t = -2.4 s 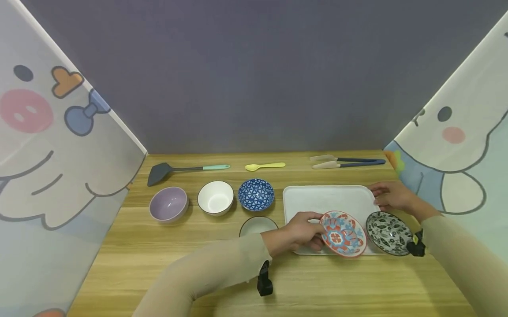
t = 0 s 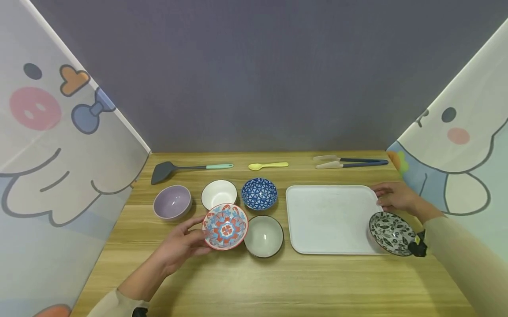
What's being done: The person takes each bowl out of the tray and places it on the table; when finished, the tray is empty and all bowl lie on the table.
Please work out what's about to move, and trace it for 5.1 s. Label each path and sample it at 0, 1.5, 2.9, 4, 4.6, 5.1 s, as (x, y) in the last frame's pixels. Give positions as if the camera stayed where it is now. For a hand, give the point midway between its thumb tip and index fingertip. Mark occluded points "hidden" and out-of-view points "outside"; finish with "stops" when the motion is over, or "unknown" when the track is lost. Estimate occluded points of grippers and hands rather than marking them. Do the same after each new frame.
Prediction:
red and blue patterned bowl: (225, 227) (220, 240) (228, 238) stops
left hand: (204, 228) (197, 242) (329, 212) (369, 228) (379, 231) (382, 233)

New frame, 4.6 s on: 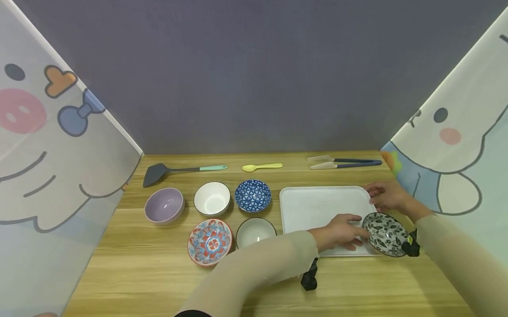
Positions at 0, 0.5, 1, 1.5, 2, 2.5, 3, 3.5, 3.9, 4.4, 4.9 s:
black and white floral bowl: (386, 234) (386, 235) (378, 238) (365, 232) (338, 215) (295, 203) (253, 202) (211, 212) (177, 225) (163, 242) (160, 248)
left hand: (372, 232) (375, 234) (368, 235) (352, 228) (319, 209) (275, 197) (228, 199) (187, 213) (152, 232) (134, 253) (133, 260)

